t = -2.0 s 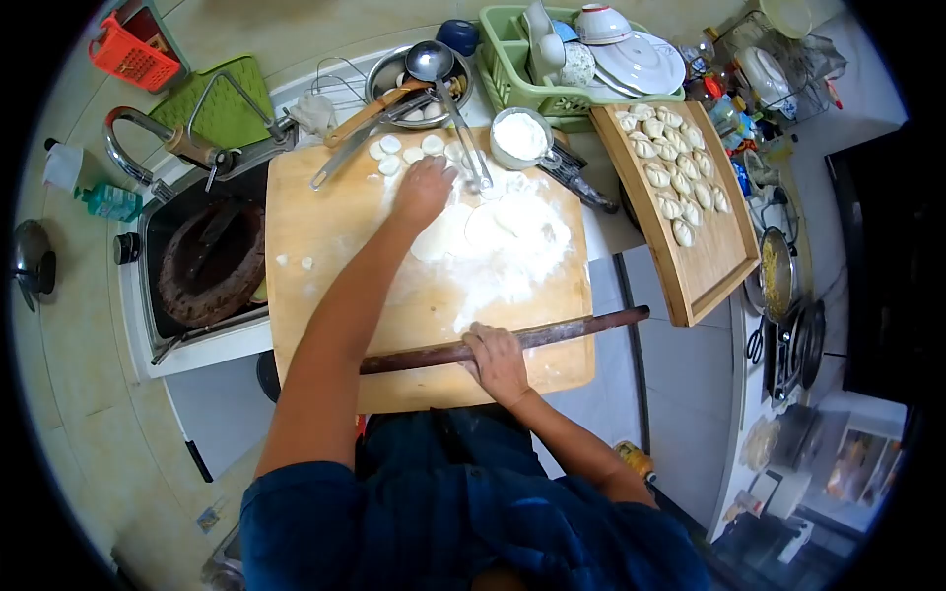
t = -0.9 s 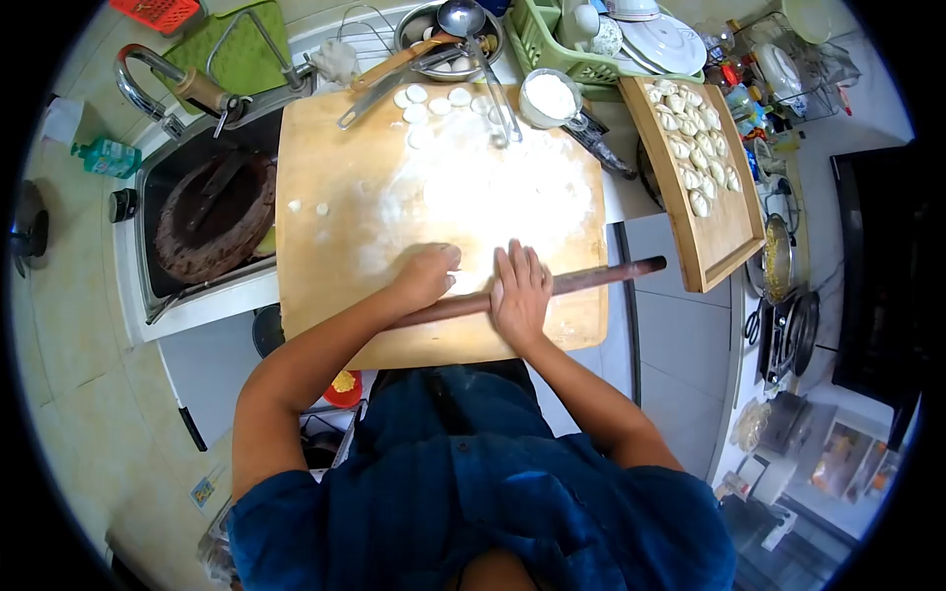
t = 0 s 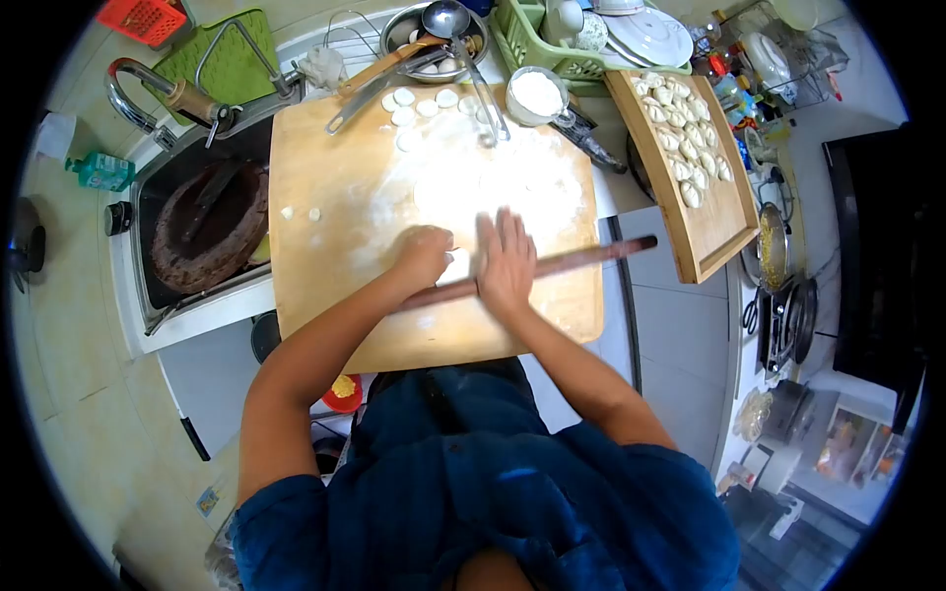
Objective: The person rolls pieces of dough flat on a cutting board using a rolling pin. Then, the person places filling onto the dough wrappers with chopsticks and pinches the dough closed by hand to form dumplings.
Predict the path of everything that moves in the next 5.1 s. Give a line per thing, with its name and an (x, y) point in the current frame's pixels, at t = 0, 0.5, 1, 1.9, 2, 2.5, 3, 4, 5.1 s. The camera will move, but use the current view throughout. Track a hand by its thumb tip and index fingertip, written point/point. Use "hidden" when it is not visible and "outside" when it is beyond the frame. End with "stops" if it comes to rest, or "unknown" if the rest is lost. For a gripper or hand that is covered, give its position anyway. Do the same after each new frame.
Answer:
long dark wooden rolling pin: (513, 276) (512, 273) (509, 283) (511, 278) (512, 298) (507, 251) (511, 294) (531, 258) (532, 259)
round white dough piece: (455, 266) (453, 262) (449, 262) (445, 262) (446, 253) (451, 243) (456, 169) (466, 137) (466, 137)
round white dough piece: (408, 140) (408, 140) (408, 140) (408, 140) (408, 140) (408, 140) (408, 140) (488, 247) (484, 253)
left hand: (448, 254)/(443, 246) (441, 244)/(438, 238) (438, 237)/(436, 232) (440, 244)/(435, 234) (430, 236)/(427, 230) (442, 243)/(440, 236) (438, 156)/(439, 160) (485, 244)/(483, 238) (470, 249)/(473, 238)
right hand: (488, 255)/(489, 220) (485, 251)/(486, 218) (487, 265)/(486, 232) (473, 265)/(481, 229) (477, 307)/(483, 270) (468, 212)/(484, 179) (474, 316)/(479, 275) (510, 210)/(527, 178) (518, 221)/(526, 191)

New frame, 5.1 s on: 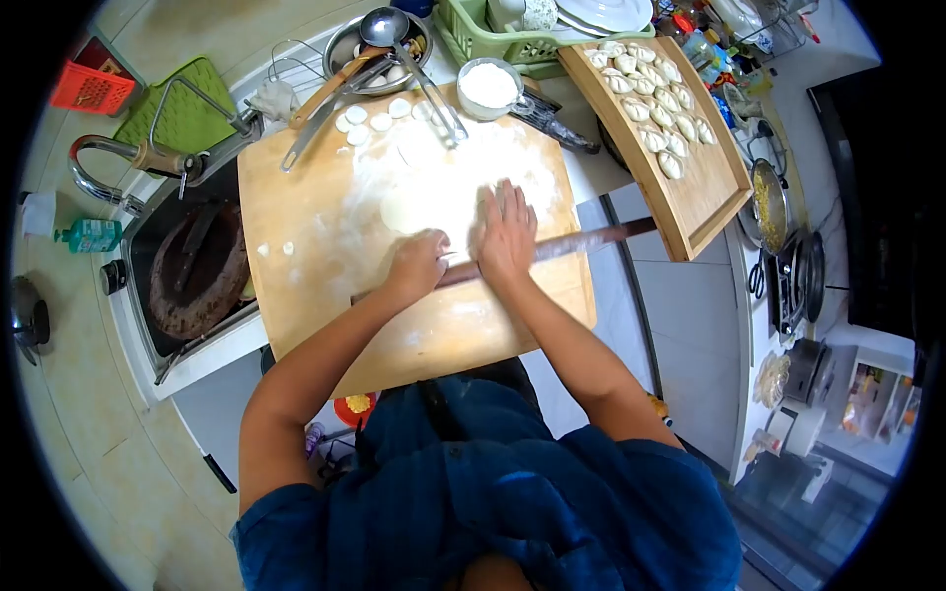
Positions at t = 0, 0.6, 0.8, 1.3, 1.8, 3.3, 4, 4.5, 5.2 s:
long dark wooden rolling pin: (507, 260) (506, 250) (520, 284) (518, 284) (521, 288) (524, 275) (508, 262) (506, 256) (508, 250)
round white dough piece: (455, 262) (463, 248) (449, 267) (448, 264) (446, 263) (383, 164) stops
round white dough piece: (358, 134) (358, 134) (358, 134) (358, 134) (358, 134) (473, 278) (468, 253) (462, 248) (458, 241)
left hand: (442, 259)/(443, 247) (453, 248)/(449, 242) (445, 248)/(438, 242) (439, 238)/(433, 236) (431, 242)/(427, 237) (466, 273)/(463, 264) (459, 258)/(458, 249) (450, 250)/(446, 247) (450, 240)/(446, 235)
right hand: (486, 223)/(489, 190) (483, 202)/(485, 168) (495, 275)/(494, 240) (495, 270)/(495, 238) (487, 282)/(491, 252) (490, 257)/(502, 222) (493, 223)/(501, 191) (489, 215)/(498, 185) (482, 216)/(489, 184)

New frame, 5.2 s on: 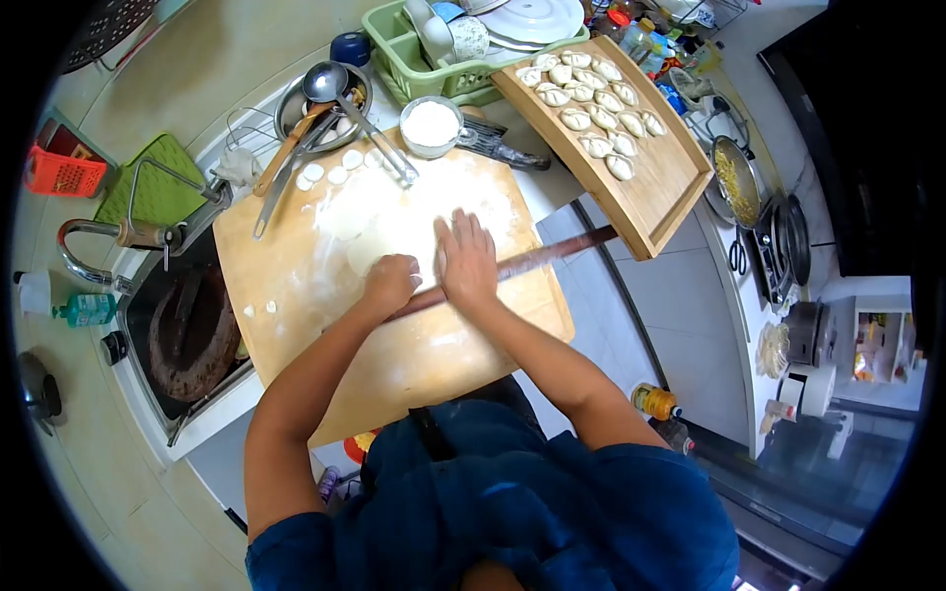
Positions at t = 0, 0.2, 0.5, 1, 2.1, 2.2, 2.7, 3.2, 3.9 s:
long dark wooden rolling pin: (471, 281) (488, 307) (470, 283) (469, 294) (480, 319) (484, 315) (491, 311) (485, 300) (475, 286)
round white dough piece: (337, 174) (337, 174) (337, 174) (337, 174) (426, 275) (449, 281) (426, 299) (435, 294) (420, 287)
left hand: (417, 279)/(413, 274) (404, 285)/(398, 280) (415, 269)/(408, 267) (415, 278)/(407, 270) (428, 286)/(432, 268) (445, 288)/(450, 272) (426, 300)/(423, 293) (428, 293)/(426, 286) (410, 288)/(408, 276)
right hand: (442, 252)/(444, 221) (457, 304)/(457, 274) (437, 253)/(444, 220) (434, 289)/(442, 250) (454, 346)/(447, 320) (453, 346)/(445, 321) (463, 307)/(457, 276) (462, 285)/(462, 254) (449, 264)/(449, 231)

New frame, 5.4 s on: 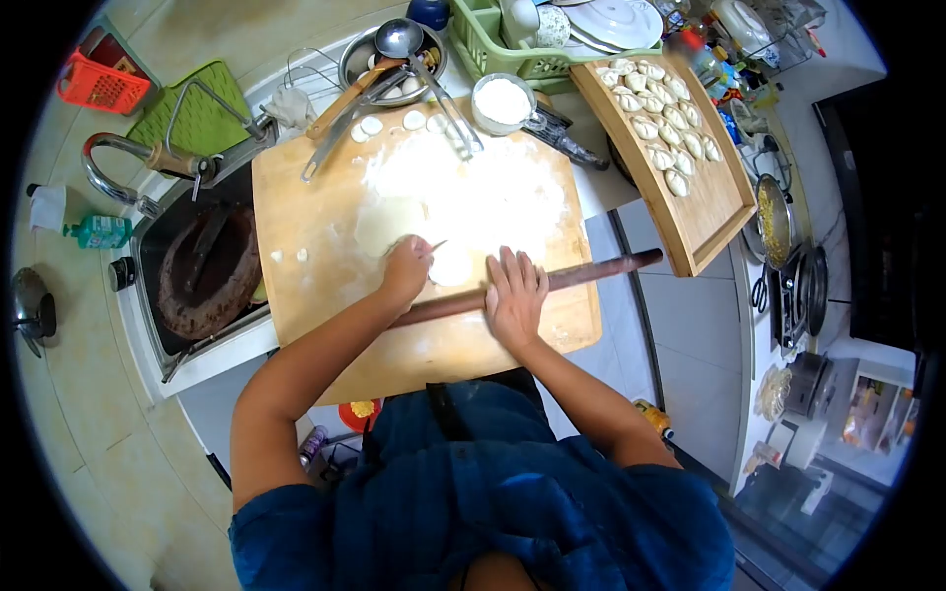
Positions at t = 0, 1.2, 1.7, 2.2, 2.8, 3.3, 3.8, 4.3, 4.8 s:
long dark wooden rolling pin: (517, 291) (514, 295) (520, 298) (512, 258) (517, 273) (523, 294) (514, 253) stops
round white dough piece: (371, 126) (355, 149) (464, 259) (469, 253) (463, 263) (503, 211) (470, 253) (473, 243) (469, 236)
round white dough piece: (359, 133) (344, 159) (316, 191) stops
left hand: (432, 256)/(429, 251) (356, 159)/(345, 155) (453, 262)/(448, 258) (465, 250)/(460, 250) (453, 258)/(453, 250) (502, 220)/(503, 214) (460, 244)/(459, 243) (464, 243)/(462, 237) (460, 239)/(461, 229)
right hand: (492, 288)/(494, 258) (478, 315)/(481, 286) (483, 320)/(486, 291) (489, 218)/(495, 188) (488, 256)/(492, 223) (487, 311)/(493, 275) (499, 215)/(504, 180) (496, 207)/(502, 173) (493, 196)/(499, 167)

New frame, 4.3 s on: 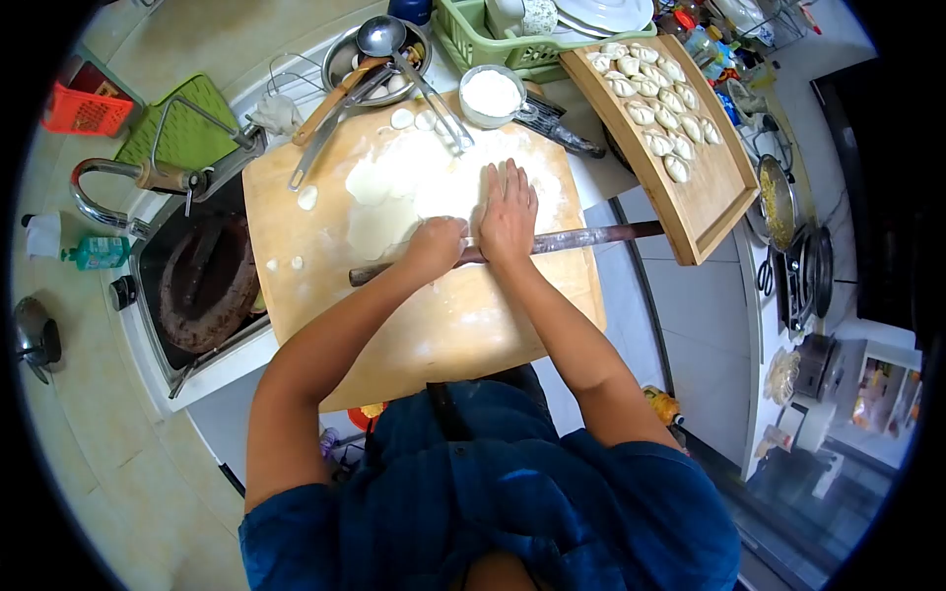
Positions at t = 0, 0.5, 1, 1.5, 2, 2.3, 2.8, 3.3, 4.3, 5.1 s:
long dark wooden rolling pin: (508, 248) (508, 245) (508, 249) (506, 259) (511, 307) (533, 309) (539, 300) (517, 251) (508, 245) (517, 284)
round white dough piece: (470, 241) (465, 234) (451, 243) (444, 247) (343, 252) stops
round white dough piece: (307, 197) (307, 197) (307, 197) (307, 197) (307, 197) (343, 199) (513, 205) (472, 258) (460, 238) (448, 254)
left hand: (460, 241)/(458, 236) (456, 238)/(456, 228) (439, 246)/(436, 236) (435, 252)/(431, 239) (310, 216)/(299, 212) (346, 205)/(335, 202) (513, 215)/(509, 212) (465, 246)/(463, 248) (450, 243)/(448, 238) (436, 243)/(430, 238)
right hand: (490, 203)/(494, 167) (486, 192)/(491, 162) (478, 207)/(485, 177) (476, 226)/(483, 192) (482, 326)/(479, 302) (505, 330)/(498, 307) (509, 320)/(513, 287) (498, 222)/(502, 181) (485, 198)/(494, 165) (495, 269)/(495, 238)

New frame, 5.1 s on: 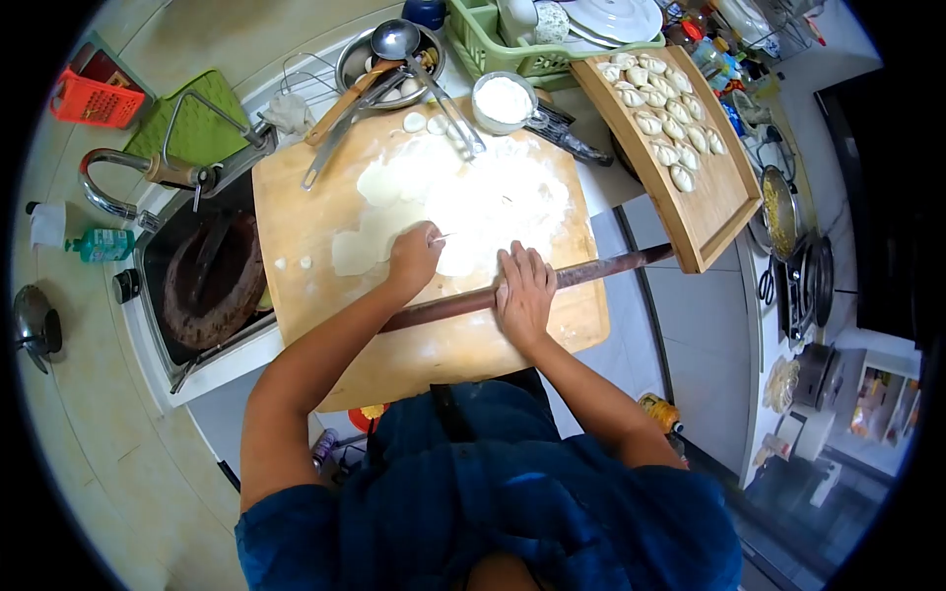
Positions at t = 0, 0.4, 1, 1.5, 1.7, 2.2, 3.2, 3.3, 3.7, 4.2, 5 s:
long dark wooden rolling pin: (525, 288) (522, 279) (528, 288) (528, 297) (525, 295) (535, 295) (522, 255) (522, 249) (520, 254) (518, 251) (527, 289)
round white dough piece: (457, 257) (460, 260) (456, 258) (382, 179) hidden hidden hidden hidden hidden hidden hidden
round white dough piece: hidden hidden hidden hidden hidden (448, 143) (476, 247) (480, 242) (475, 245) (472, 244) (454, 255)
left hand: (445, 246)/(440, 241) (448, 234)/(443, 232) (438, 248)/(434, 244) (389, 198)/(390, 192) (426, 146)/(433, 136) (442, 153)/(442, 139) (468, 254)/(467, 246) (469, 245)/(469, 243) (474, 256)/(462, 245) (463, 248)/(462, 242) (436, 243)/(433, 238)
right hand: (503, 273)/(504, 243) (494, 265)/(496, 235) (489, 280)/(496, 250) (481, 324)/(485, 291) (479, 318)/(482, 290) (490, 320)/(492, 290) (500, 216)/(507, 183) (499, 207)/(504, 173) (497, 219)/(499, 185) (490, 212)/(494, 177) (496, 283)/(501, 253)

